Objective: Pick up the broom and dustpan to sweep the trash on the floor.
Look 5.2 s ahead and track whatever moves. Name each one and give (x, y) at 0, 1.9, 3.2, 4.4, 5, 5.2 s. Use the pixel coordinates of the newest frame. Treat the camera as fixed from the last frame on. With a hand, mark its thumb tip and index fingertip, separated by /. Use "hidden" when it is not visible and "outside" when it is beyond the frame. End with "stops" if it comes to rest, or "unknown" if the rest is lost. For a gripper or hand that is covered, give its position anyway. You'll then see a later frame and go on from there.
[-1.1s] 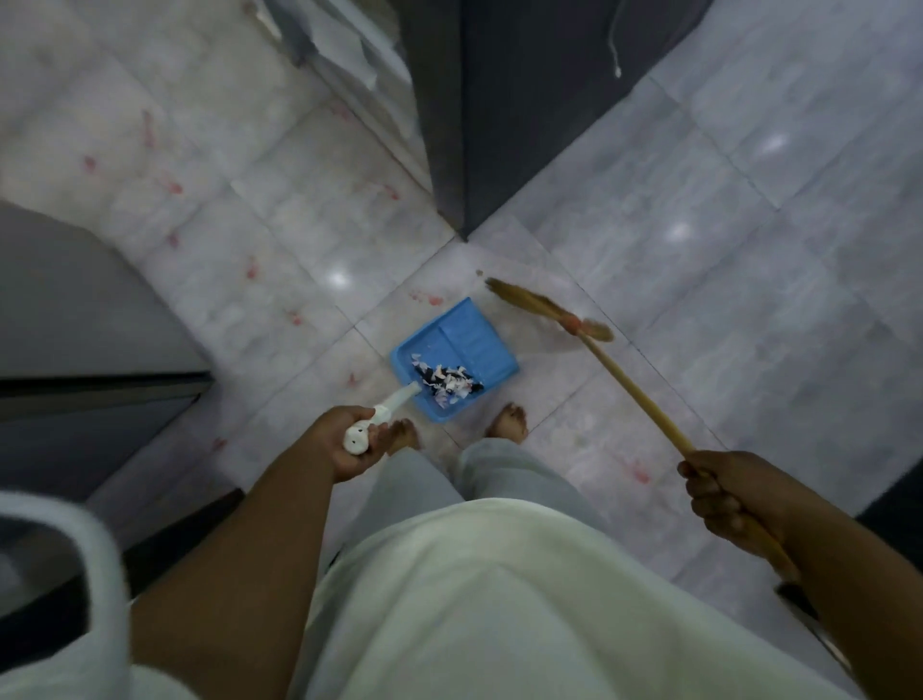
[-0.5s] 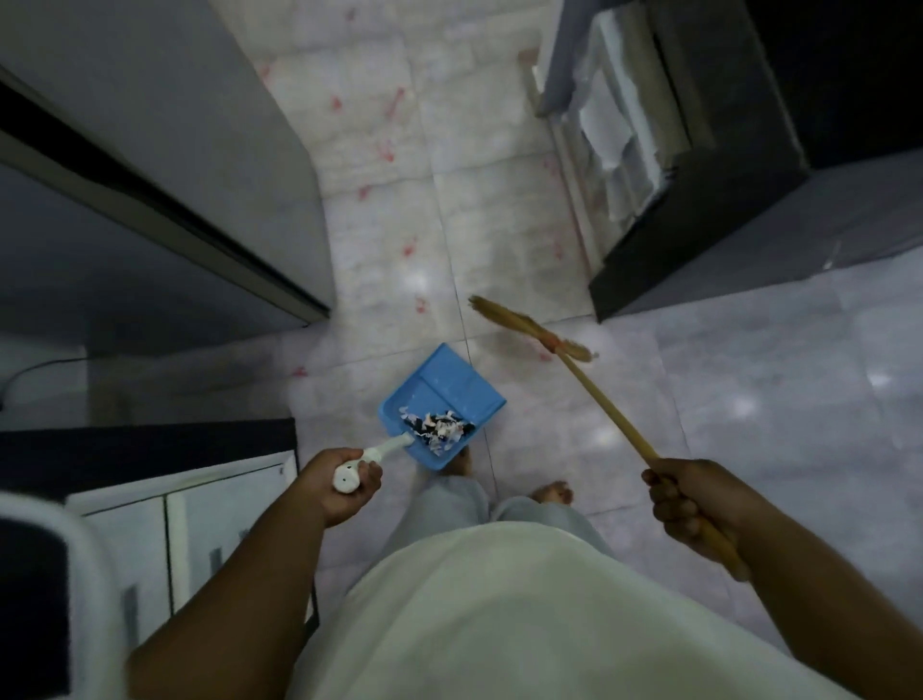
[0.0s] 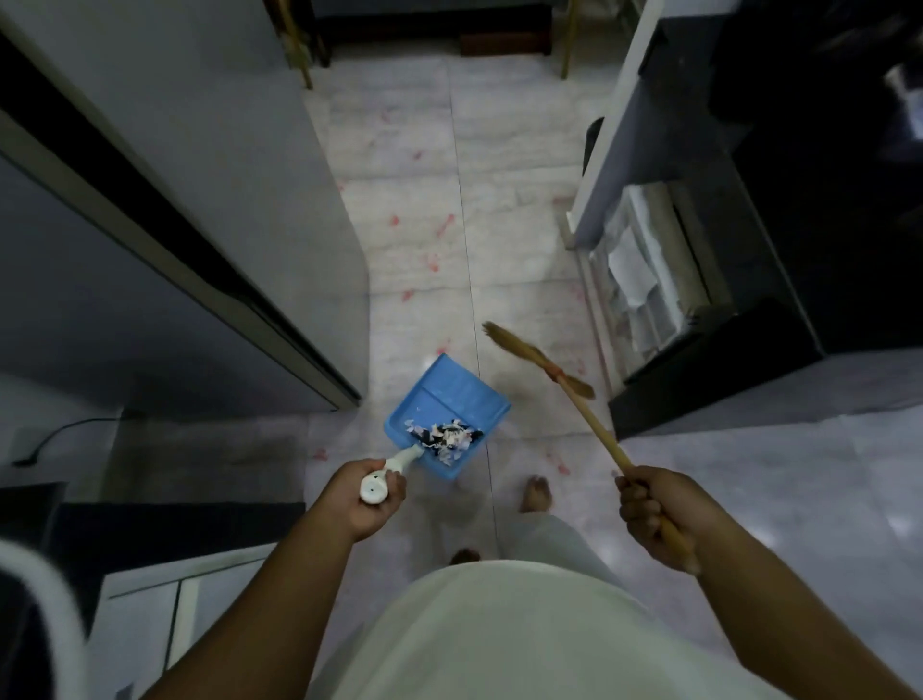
blue dustpan with white handle: (447, 416) (469, 59) outside outside outside outside
straw broom with wooden handle: (567, 388) (534, 6) outside outside outside outside
pile of black and white scraps: (446, 439) (471, 75) outside outside outside outside
left hand: (387, 462)/(402, 465) (431, 76)/(446, 99) outside outside outside outside
right hand: (627, 469)/(627, 479) (579, 37)/(582, 25) outside outside outside outside

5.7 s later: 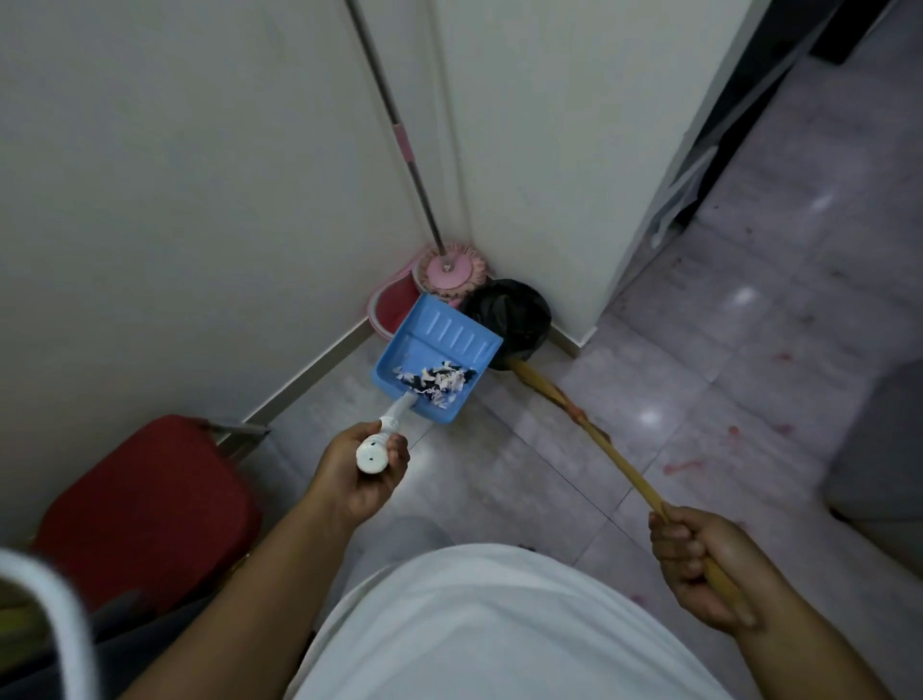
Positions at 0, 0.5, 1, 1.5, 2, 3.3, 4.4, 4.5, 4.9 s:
blue dustpan with white handle: (436, 358) (460, 290) (457, 265) (474, 262) (488, 252) (485, 251) (468, 241) (466, 239) (492, 226)
straw broom with wooden handle: (593, 432) (609, 395) (578, 364) (571, 359) (574, 363) (552, 340) (544, 354) (545, 351) (577, 359)
pile of black and white scraps: (436, 382) (456, 321) (454, 291) (477, 279) (486, 321) stops
left hand: (386, 427)/(402, 426) (420, 332)/(428, 340) (421, 322)/(424, 326) (435, 352)/(431, 329) (435, 365)/(431, 336) (429, 371)/(425, 342) (418, 360)/(411, 333) (417, 360)/(412, 331) (417, 344)/(425, 311)
right hand: (659, 514)/(662, 520) (666, 492)/(666, 502) (629, 464)/(616, 469) (620, 464)/(606, 469) (622, 470)/(609, 477) (606, 477)/(591, 485) (590, 479)/(579, 484) (594, 477)/(583, 485) (629, 486)/(613, 494)

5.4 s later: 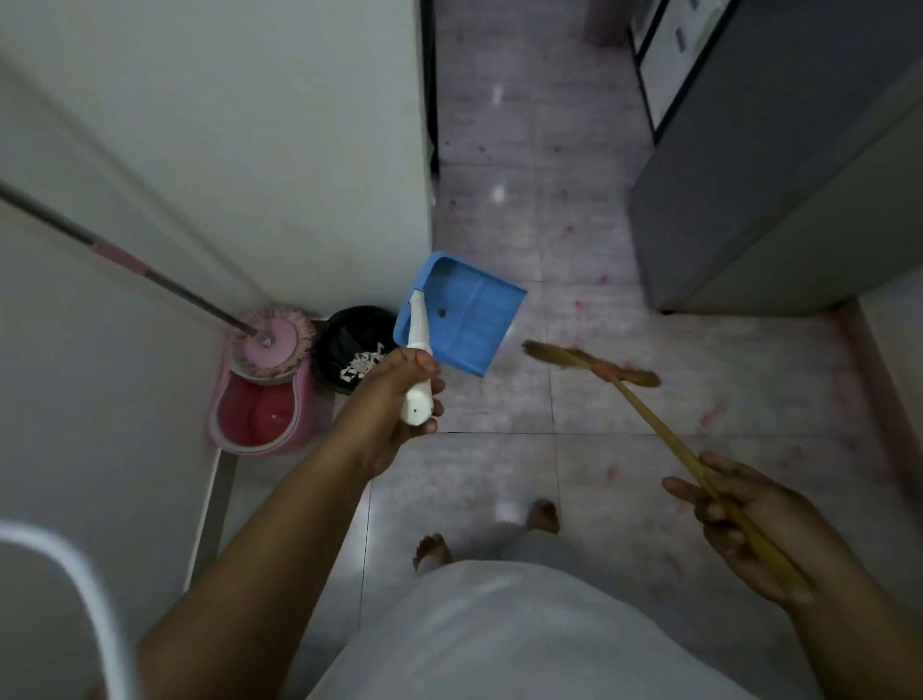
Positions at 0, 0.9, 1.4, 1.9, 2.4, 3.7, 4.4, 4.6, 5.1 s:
blue dustpan with white handle: (459, 313) (730, 380) (785, 398) (919, 489) outside outside outside outside outside
straw broom with wooden handle: (625, 390) (813, 558) (859, 596) outside outside outside outside outside outside
left hand: (430, 367)/(435, 357) (754, 318)/(760, 306) (869, 349)/(884, 341) outside outside outside outside outside outside
right hand: (707, 479)/(686, 468) outside outside outside outside outside outside outside outside

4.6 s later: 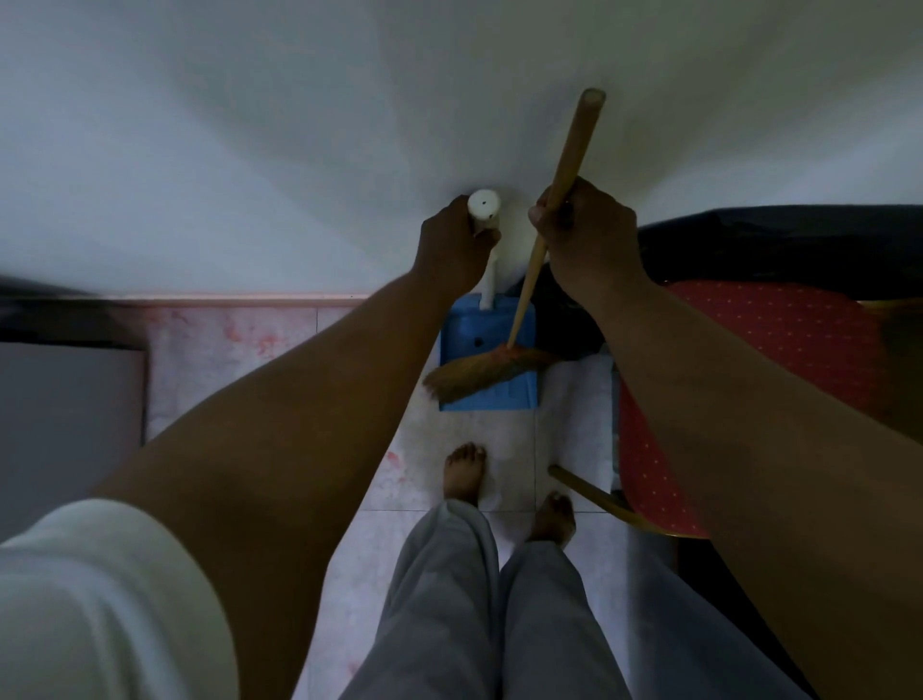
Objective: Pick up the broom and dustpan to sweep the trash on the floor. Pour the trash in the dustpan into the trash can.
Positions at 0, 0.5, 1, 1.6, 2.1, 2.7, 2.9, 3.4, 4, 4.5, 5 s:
straw broom with wooden handle: (515, 333) (517, 329) (521, 311) stops
left hand: (495, 232)/(477, 204) (497, 237)/(464, 221) (465, 313)/(429, 268) (201, 679)/(236, 516) outside unknown
right hand: (536, 200)/(544, 205) (541, 210)/(558, 207) (584, 301)/(593, 290) (600, 615)/(573, 491) outside unknown

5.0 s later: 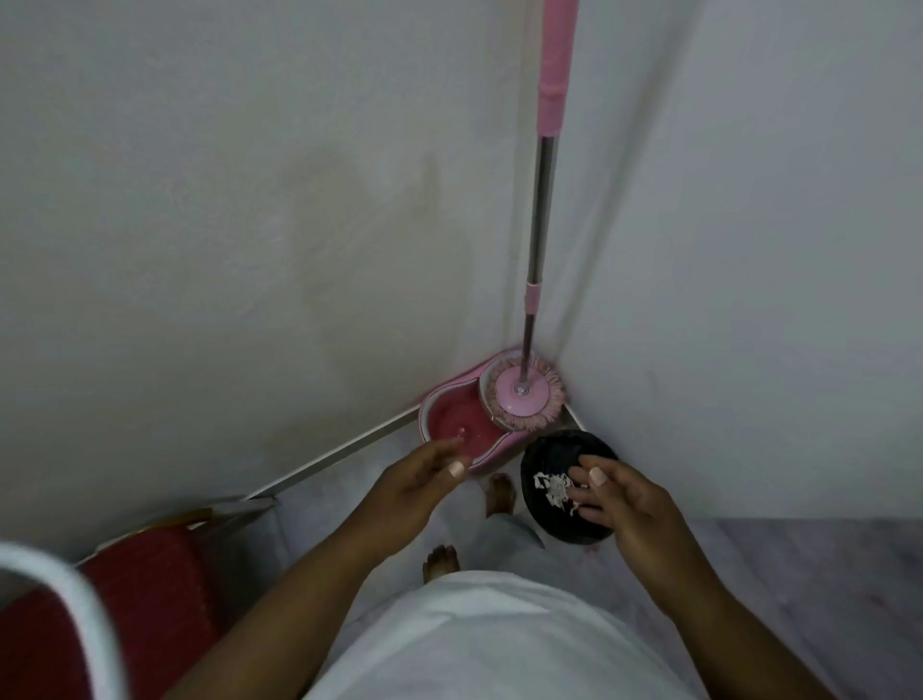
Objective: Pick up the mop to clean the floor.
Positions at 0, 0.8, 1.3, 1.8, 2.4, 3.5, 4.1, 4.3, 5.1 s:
pink spin mop: (532, 299) (532, 299) (536, 300) (551, 293) (561, 335) outside outside outside outside
left hand: (464, 465)/(469, 441) (531, 261)/(521, 245) (556, 211)/(557, 213) (597, 185)/(600, 194) (656, 240)/(642, 254) outside unknown
right hand: (590, 476)/(577, 460) (551, 164)/(554, 156) (546, 153)/(550, 137) (611, 105)/(615, 95) (721, 116)/(724, 124) unknown

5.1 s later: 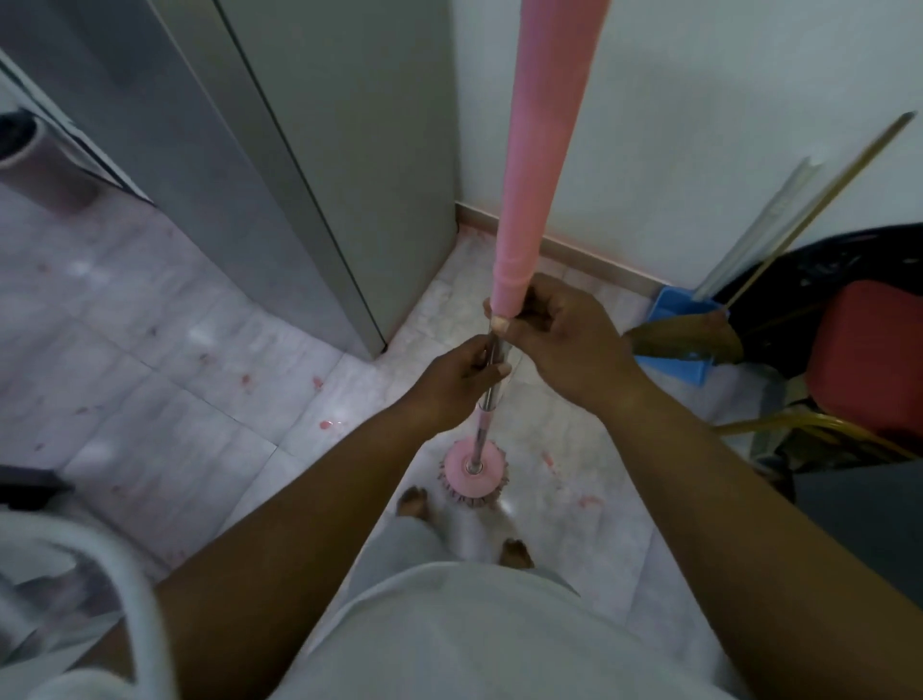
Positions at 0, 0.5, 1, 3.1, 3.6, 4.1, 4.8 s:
pink spin mop: (485, 419) (434, 321) (430, 310) (480, 435) (476, 409) (457, 405) (464, 409)
left hand: (504, 360)/(507, 353) (458, 263)/(465, 254) (462, 262)/(467, 250) (533, 500)/(545, 479) (530, 464)/(541, 445) (499, 466)/(508, 455) (507, 459)/(495, 457)
right hand: (493, 318)/(492, 294) (434, 244)/(443, 227) (436, 227)/(456, 208) unknown

